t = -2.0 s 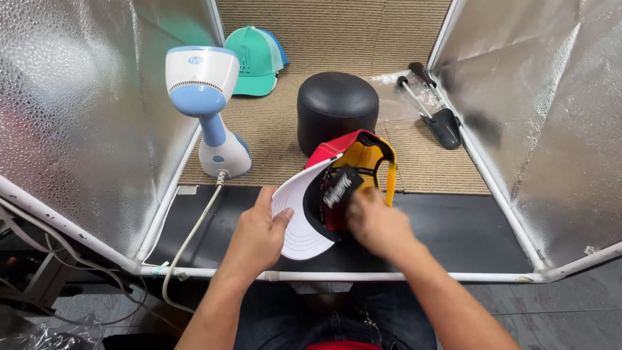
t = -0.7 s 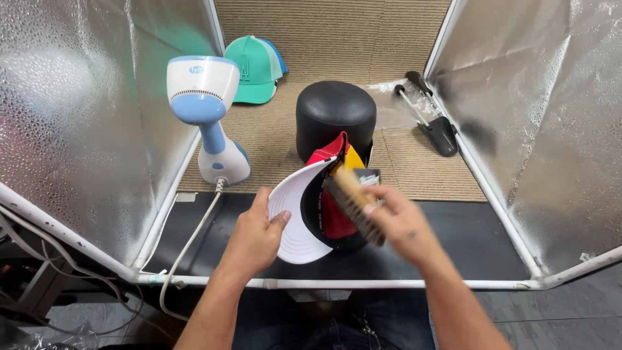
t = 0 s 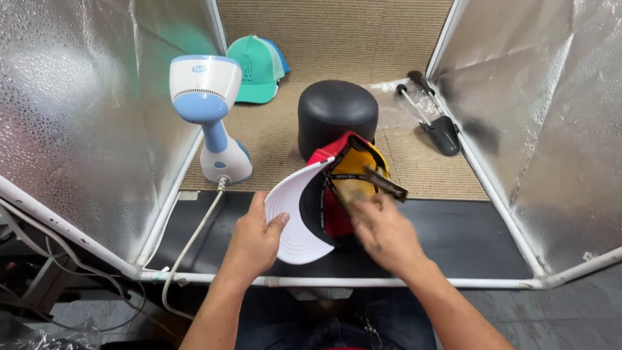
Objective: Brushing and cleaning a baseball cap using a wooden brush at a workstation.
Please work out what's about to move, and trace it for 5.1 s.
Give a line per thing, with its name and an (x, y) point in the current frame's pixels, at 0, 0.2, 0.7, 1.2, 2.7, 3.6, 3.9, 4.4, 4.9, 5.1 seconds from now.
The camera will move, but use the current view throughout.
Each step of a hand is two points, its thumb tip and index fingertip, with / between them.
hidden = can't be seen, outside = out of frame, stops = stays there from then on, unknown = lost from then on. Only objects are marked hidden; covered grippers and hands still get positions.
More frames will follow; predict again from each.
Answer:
red and yellow baseball cap with white brim: (326, 199) (326, 197) (332, 187) (341, 194) (353, 175) (352, 176) (353, 176) (353, 173) (351, 170) (347, 166)
wooden bristle brush: (355, 201) (363, 216) (363, 204) (363, 218) (342, 187) (339, 191) (335, 199) (340, 191) (335, 194) (333, 189)
left hand: (282, 213)/(278, 203) (278, 212)/(273, 201) (290, 173)/(288, 149) (309, 229)/(283, 203) (325, 156)/(325, 150) (323, 160)/(326, 151) (324, 159)/(328, 148) (325, 158)/(329, 147) (320, 157)/(316, 148) (317, 152)/(313, 147)
right hand: (357, 226)/(351, 213) (371, 240)/(371, 224) (364, 216)/(364, 202) (359, 216)/(363, 206) (348, 204)/(337, 185) (343, 217)/(341, 198) (342, 224)/(341, 213) (349, 214)/(345, 200) (342, 216)/(336, 203) (345, 212)/(339, 194)

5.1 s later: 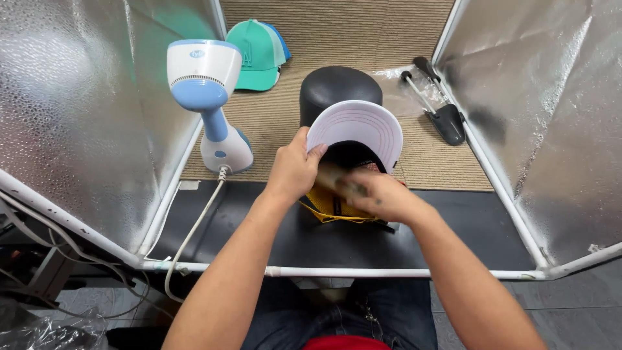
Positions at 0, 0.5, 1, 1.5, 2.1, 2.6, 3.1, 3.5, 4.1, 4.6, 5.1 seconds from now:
red and yellow baseball cap with white brim: (352, 158) (355, 162) (356, 165) (356, 170) (373, 173) (364, 168) stops
wooden bristle brush: (337, 181) (336, 191) (336, 197) (341, 217) (365, 196) (366, 191) (353, 202) (351, 196) (341, 203) (355, 195) (371, 206)
left hand: (321, 143)/(317, 138) (325, 146)/(320, 142) (327, 151)/(322, 145) (323, 154)/(320, 144) (360, 152)/(361, 146) (353, 150)/(355, 145) (356, 153)/(355, 145) (356, 155)/(355, 147) (355, 151)/(356, 139) stops
right hand: (349, 205)/(343, 187) (352, 210)/(345, 195) (355, 215)/(349, 203) (351, 235)/(339, 219) (359, 215)/(360, 198) (371, 224)/(370, 204) (364, 222)/(357, 206) (352, 214)/(348, 198) (349, 226)/(347, 213) (349, 204)/(350, 186) (382, 230)/(379, 215)

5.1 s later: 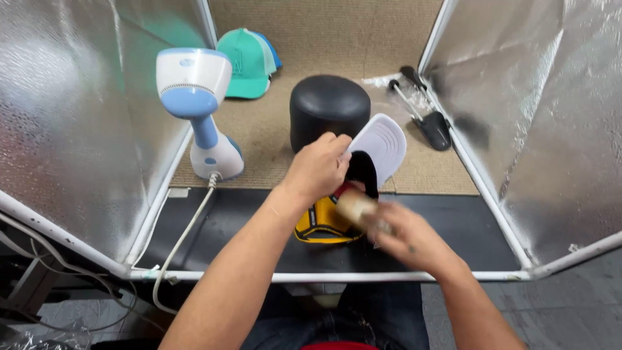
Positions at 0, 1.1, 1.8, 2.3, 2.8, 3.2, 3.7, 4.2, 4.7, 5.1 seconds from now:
red and yellow baseball cap with white brim: (354, 178) (348, 181) (356, 170) (353, 173) (353, 177) (341, 173) (348, 173) (323, 188) (326, 187) (327, 195)
wooden bristle brush: (361, 211) (350, 238) (350, 194) (333, 202) (348, 241) (328, 230) (333, 208) (349, 185) (335, 193) (359, 179)
left hand: (345, 158)/(346, 148) (337, 156)/(339, 142) (351, 148)/(351, 137) (343, 157)/(344, 143) (336, 149)/(334, 140) (314, 151)/(310, 149) (319, 155)/(314, 156) (287, 187)/(279, 181) (280, 201)/(279, 201) (286, 212)/(282, 206)
right hand: (372, 234)/(369, 219) (362, 256)/(354, 241) (342, 198)/(340, 187) (337, 216)/(337, 202) (363, 256)/(353, 243) (347, 243)/(335, 230) (343, 229)/(338, 211) (351, 194)/(349, 176) (341, 215)/(342, 199) (357, 196)/(360, 179)

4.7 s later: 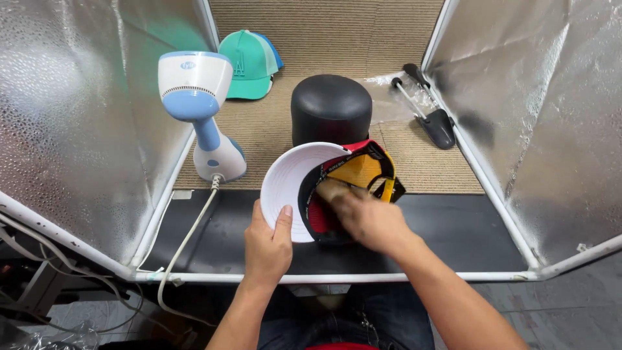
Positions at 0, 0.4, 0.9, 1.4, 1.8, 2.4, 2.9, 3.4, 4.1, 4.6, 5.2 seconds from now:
red and yellow baseball cap with white brim: (328, 190) (328, 198) (322, 193) (320, 195) (320, 203) (323, 210) (317, 210) (330, 195) (337, 194) (341, 192) (348, 201)
wooden bristle brush: (337, 195) (361, 181) (354, 206) (339, 235) (371, 207) (359, 190) (365, 203) (357, 196) (331, 212) (329, 206) (359, 180)
left hand: (282, 204)/(281, 204) (288, 215)/(284, 210) (279, 221)/(273, 212) (280, 224)/(274, 216) (278, 228)/(268, 215) (286, 240)/(278, 234) (279, 241)/(256, 234) (287, 208)/(285, 199) (313, 242)/(309, 236) (320, 243)/(319, 234) (321, 243)/(321, 235)
right hand: (344, 218)/(344, 201) (359, 198)/(362, 182) (360, 231)/(361, 215) (351, 265)/(342, 242) (369, 230)/(371, 213) (359, 211)/(361, 199) (367, 227)/(367, 209) (373, 199)/(362, 180) (339, 222)/(329, 203) (332, 215)/(327, 203) (354, 195)/(351, 178)

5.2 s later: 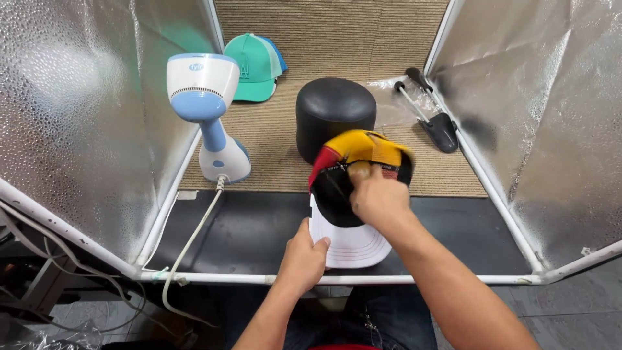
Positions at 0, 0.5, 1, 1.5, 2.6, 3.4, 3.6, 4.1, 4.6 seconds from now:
red and yellow baseball cap with white brim: (350, 197) (341, 193) (331, 189) (334, 190) (336, 194) (339, 197) (344, 194) (348, 198) (354, 203)
wooden bristle brush: (361, 176) (389, 197) (366, 212) (362, 217) (368, 210) (352, 200) (323, 207) (299, 198) (323, 146)
left hand: (324, 239)/(323, 231) (315, 220)/(319, 235) (305, 218)/(314, 217) (303, 213)/(309, 219) (304, 216)/(306, 209) (289, 217)/(287, 210) (319, 241)/(301, 207) (320, 243)/(313, 229) (326, 246)/(319, 226)
right hand: (356, 191)/(353, 174) (392, 231)/(385, 204) (371, 248)/(367, 223) (375, 246)/(364, 229) (380, 238)/(371, 223) (357, 200)/(349, 182) (342, 235)/(329, 209) (322, 212)/(308, 198) (336, 172)/(329, 146)

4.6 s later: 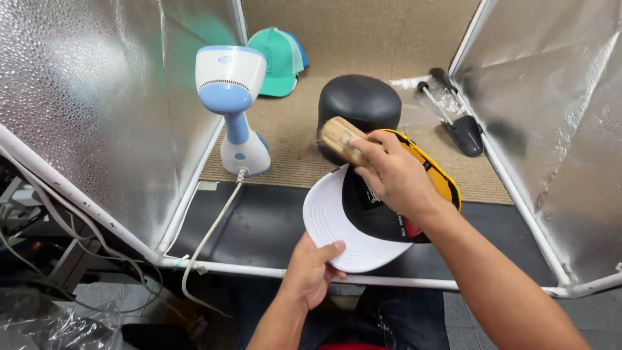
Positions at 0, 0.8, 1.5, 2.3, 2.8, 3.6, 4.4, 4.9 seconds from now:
red and yellow baseball cap with white brim: (374, 202) (378, 202) (378, 199) (368, 206) (361, 190) (365, 191) (368, 187) (354, 191)
wooden bristle brush: (347, 143) (325, 183) (324, 192) (379, 207) (379, 204) (358, 216) (356, 204) (381, 201)
left hand: (344, 243)/(337, 224) (346, 242)/(338, 227) (345, 240)/(336, 223) (319, 225)/(316, 212) (325, 230)/(322, 220) (323, 230)/(322, 221) (331, 176)/(329, 174) (318, 166)/(327, 157)
right hand: (359, 170)/(354, 144) (350, 205)/(337, 188) (349, 212)/(339, 198) (386, 220)/(388, 200) (386, 220)/(382, 212) (361, 220)/(354, 200) (361, 227)/(369, 228) (383, 220)/(380, 206)

